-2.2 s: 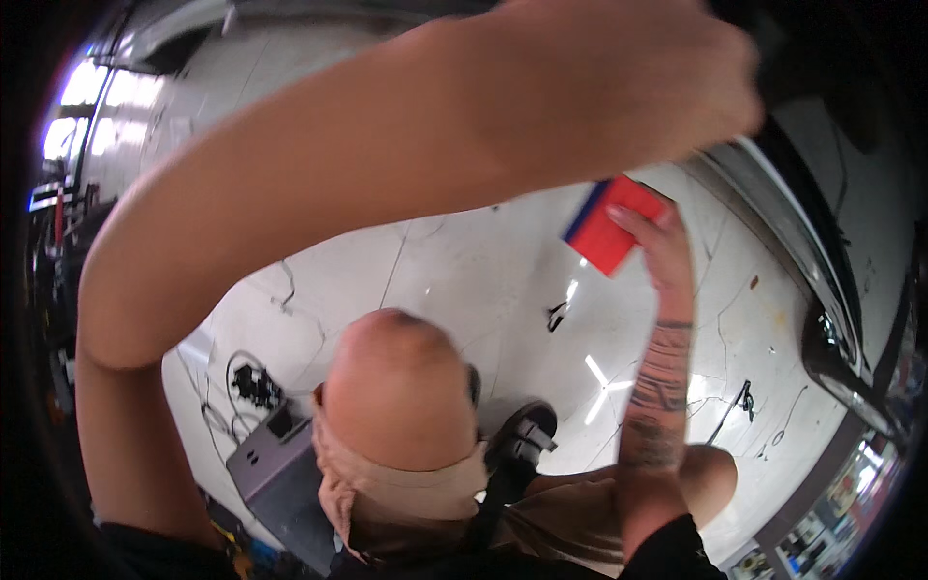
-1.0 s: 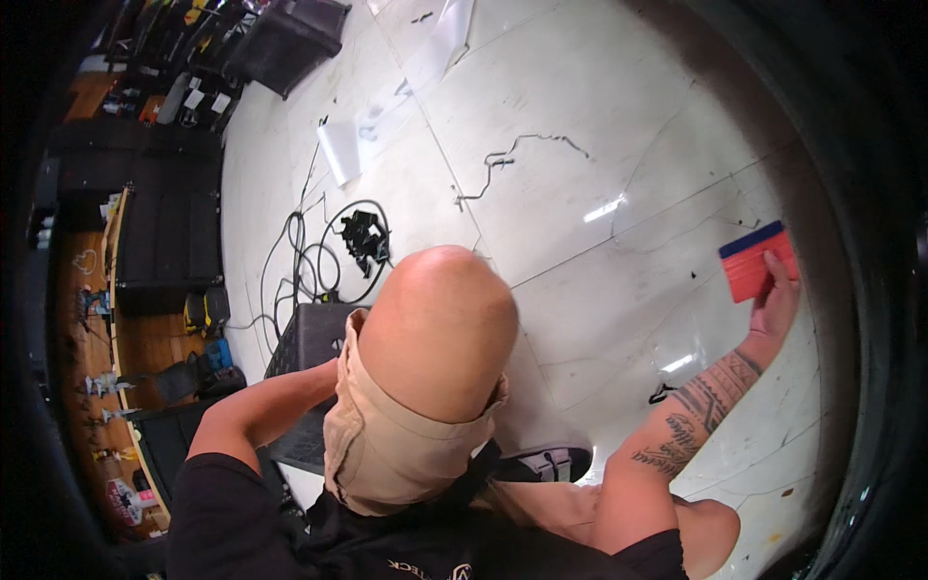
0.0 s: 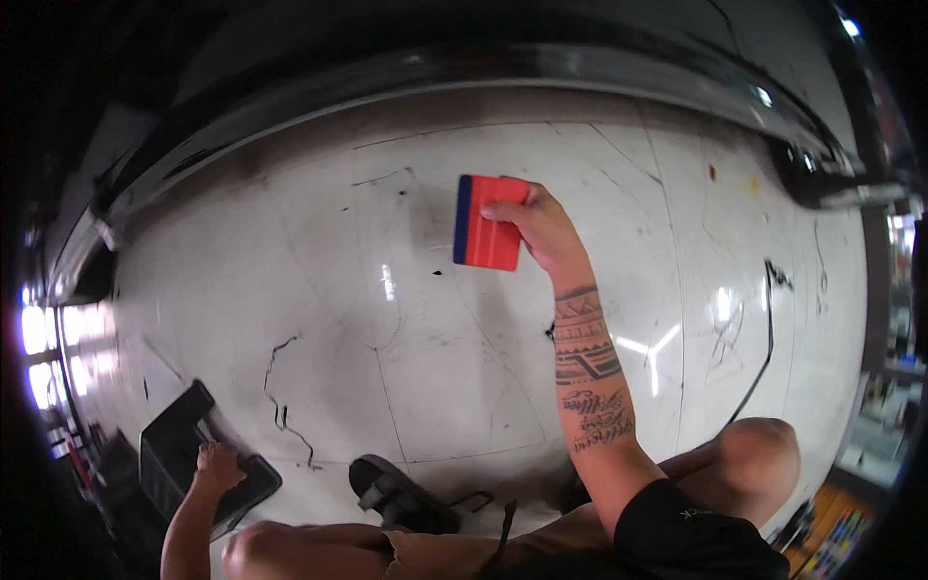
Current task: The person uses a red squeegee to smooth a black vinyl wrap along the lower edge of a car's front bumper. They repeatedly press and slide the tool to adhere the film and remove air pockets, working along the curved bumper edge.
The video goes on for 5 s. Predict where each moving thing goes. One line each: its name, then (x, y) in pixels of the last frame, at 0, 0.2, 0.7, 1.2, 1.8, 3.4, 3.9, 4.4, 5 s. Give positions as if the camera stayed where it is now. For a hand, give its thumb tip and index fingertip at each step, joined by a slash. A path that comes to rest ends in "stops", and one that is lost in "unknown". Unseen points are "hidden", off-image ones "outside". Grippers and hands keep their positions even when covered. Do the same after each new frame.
red squeegee with blue edge: (489, 222) (516, 209) (563, 149) (578, 154) (569, 154) (502, 74) (396, 86) (328, 139) (341, 117)
black plastic step stool: (200, 461) (191, 356) stops
black vinyl wrap film: (471, 65) (471, 65) (591, 40) (585, 41) (587, 40) (594, 43) (508, 37) (484, 32) (475, 36)
left hand: (244, 474)/(230, 456) (318, 218)/(338, 185) (483, 16)/outside (456, 25)/(461, 9) (458, 30)/(446, 30) outside outside outside outside
right hand: (482, 208)/(482, 196) (517, 194)/(512, 184) (580, 130)/(571, 126) (595, 135)/(588, 132) (582, 134)/(578, 128) (510, 44)/(504, 48) (396, 58)/(381, 87) (308, 123)/(309, 128) (338, 86)/(344, 110)

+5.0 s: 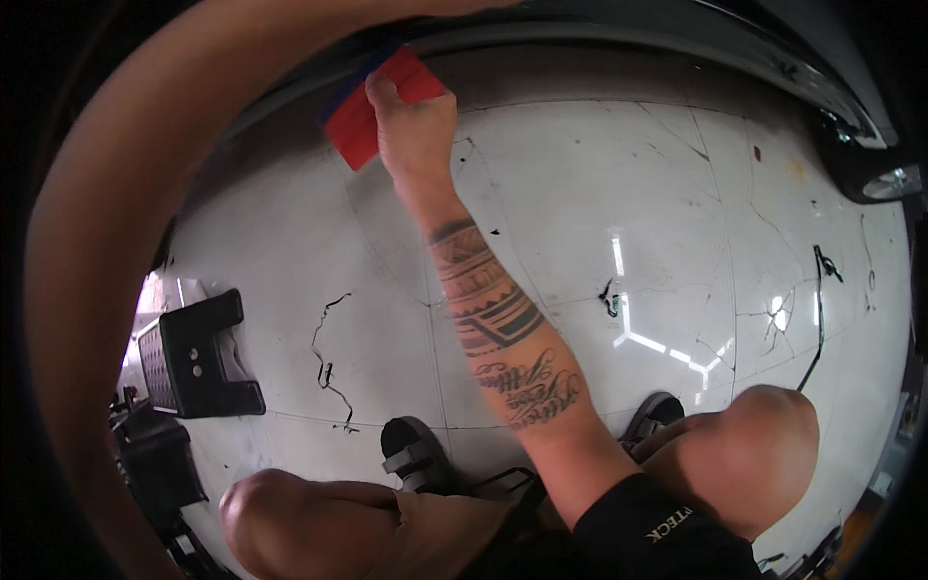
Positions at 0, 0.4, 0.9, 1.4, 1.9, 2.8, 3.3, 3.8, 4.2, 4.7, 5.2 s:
red squeegee with blue edge: (380, 104) (418, 130) (430, 79) (384, 83) (283, 78) (376, 131) (424, 75) (501, 36) (498, 40) (495, 39) (465, 32)
black vinyl wrap film: (536, 29) (461, 36) (499, 33) (446, 36) outside (372, 7) outside (605, 4) (613, 10) (593, 5) outside
left hand: outside (257, 72)/(251, 52) (283, 64)/(272, 64) (253, 49)/(265, 38) outside (231, 49)/outside (312, 19)/outside outside outside outside outside
right hand: (379, 69)/(383, 96) (418, 97)/(418, 121) (434, 51)/(430, 75) (380, 61)/(382, 88) (281, 53)/(281, 85) (364, 113)/(368, 116) (427, 48)/(423, 61) (507, 6)/(504, 10) (500, 7)/(501, 10) (496, 10)/(498, 11) (447, 23)/(469, 15)

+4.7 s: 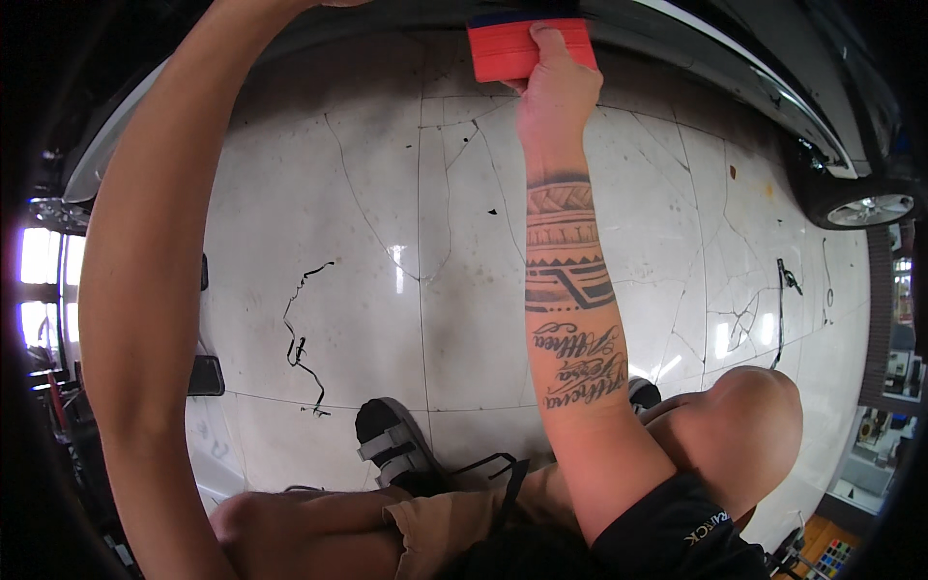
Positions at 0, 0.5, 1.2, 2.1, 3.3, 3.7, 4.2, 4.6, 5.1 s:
red squeegee with blue edge: (529, 46) (507, 35) (535, 54) (298, 67) (415, 97) (453, 55) (408, 43) (336, 8) outside
black vinyl wrap film: (624, 32) (582, 14) (620, 18) (580, 8) (550, 11) (556, 9) (498, 8) outside outside
right hand: (537, 23)/(535, 24) (494, 25)/(512, 22) (570, 35)/(554, 37) (320, 43)/(315, 69) (422, 67)/(419, 75) (466, 29)/(467, 34) (425, 16)/(416, 20) outside outside

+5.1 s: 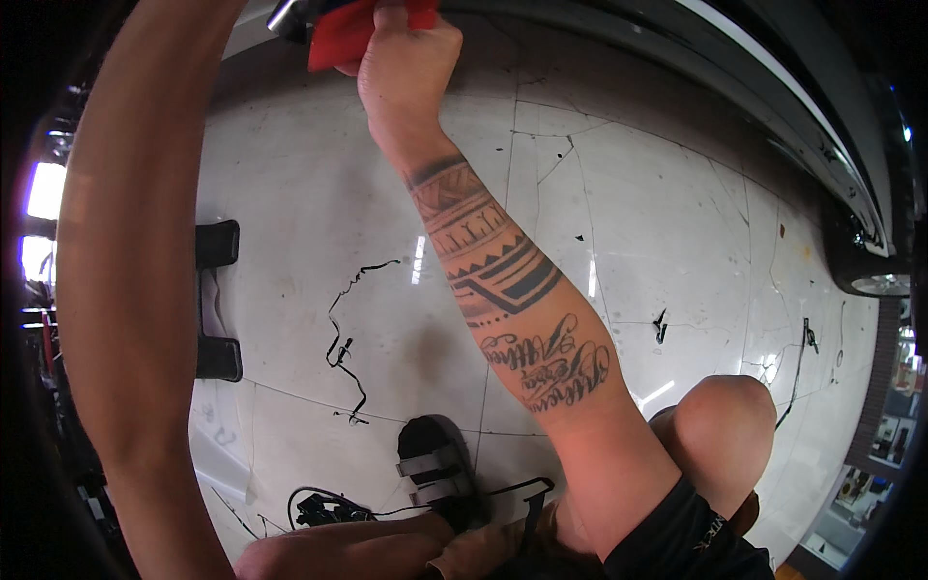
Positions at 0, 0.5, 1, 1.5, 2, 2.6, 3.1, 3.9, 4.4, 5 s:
red squeegee with blue edge: (365, 26) (357, 148) (382, 161) (400, 89) (371, 77) (336, 77) (327, 71) (362, 116) (389, 119) (416, 151)
black vinyl wrap film: (624, 36) (546, 53) (531, 38) (536, 44) (497, 51) (472, 40) (477, 35) (471, 28) (556, 39) (579, 33)
left hand: outside (412, 27)/(449, 7) (310, 23)/(314, 12) (314, 43)/(308, 37) (296, 40)/(295, 36) (297, 20)/(312, 8) (297, 24)/(316, 11) (286, 29)/(304, 1) (370, 17)/outside (394, 144)/(398, 130)
right hand: (381, 0)/(363, 21) (345, 137)/(356, 143) (373, 143)/(381, 156) (400, 68)/(401, 75) (377, 59)/(367, 70) (340, 63)/(339, 67) (328, 52)/(323, 60) (363, 102)/(365, 102) (393, 110)/(400, 115) outside

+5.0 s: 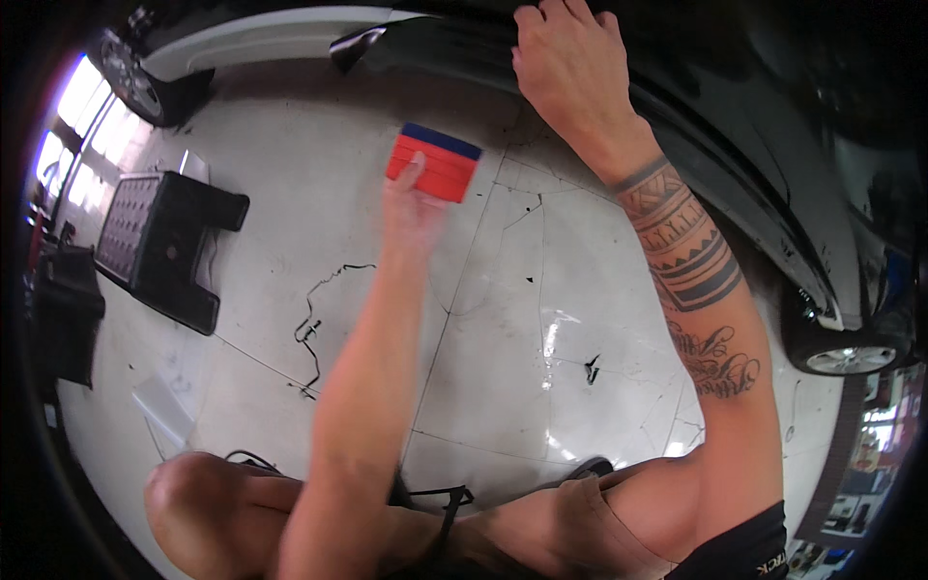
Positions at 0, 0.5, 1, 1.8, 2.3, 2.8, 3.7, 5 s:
red squeegee with blue edge: (435, 162) (414, 98) (487, 45) (395, 78) (598, 107) (436, 96) (547, 102) (622, 177)
black vinyl wrap film: (631, 109) (571, 89) (603, 104) (647, 131) (695, 168) (703, 170) (700, 172) (732, 206)
left hand: (418, 150)/(422, 137) (430, 102)/(412, 77) (487, 64)/(459, 27) (405, 67)/(388, 52) (605, 118)/(585, 87) (448, 79)/(426, 73) (545, 89)/(526, 64) (675, 199)/(670, 179)
right hand: (527, 36)/(532, 31) (528, 17)/(528, 21) (522, 14)/(524, 20) (645, 95)/(642, 87) (646, 86)/(647, 87) (729, 148)/(729, 145) (738, 165)/(732, 160) (716, 134)/(710, 131)

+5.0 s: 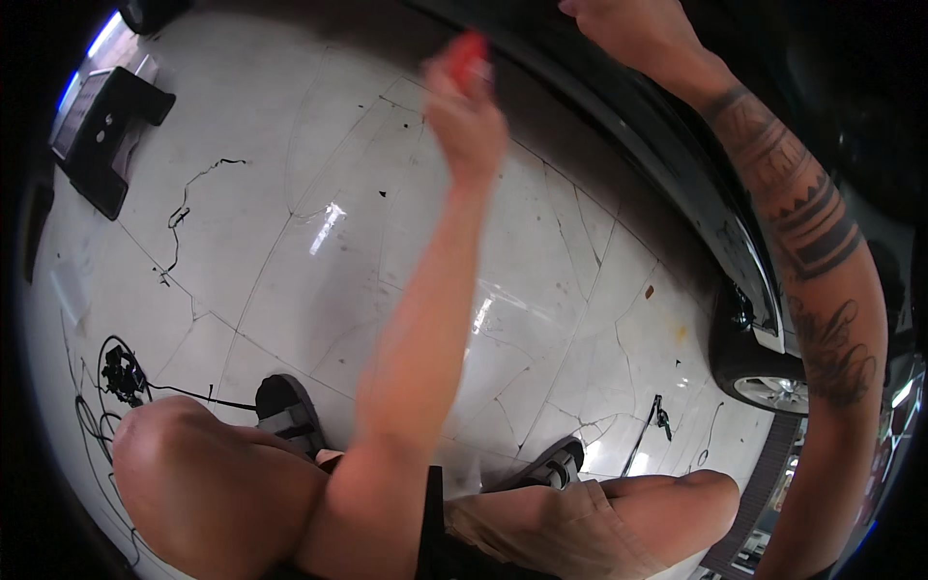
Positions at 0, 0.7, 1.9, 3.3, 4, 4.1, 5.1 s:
red squeegee with blue edge: (465, 61) (438, 37) (611, 246) (625, 214) (689, 237) (713, 268) (652, 225)
black vinyl wrap film: (631, 116) (656, 134) (738, 245) (710, 209) (682, 184) (689, 193) (718, 207)
left hand: (539, 92)/(537, 72) (453, 37)/(445, 33) (705, 237)/(711, 224) (747, 245)/(761, 240) (731, 198)/(744, 220) (734, 200)/(747, 216) (752, 244)/(754, 239)
right hand: (588, 10)/(585, 11) (678, 111)/(680, 93) (622, 240)/(607, 226) (601, 192)/(647, 196) (680, 234)/(705, 230) (707, 272)/(725, 269) (630, 209)/(676, 219)

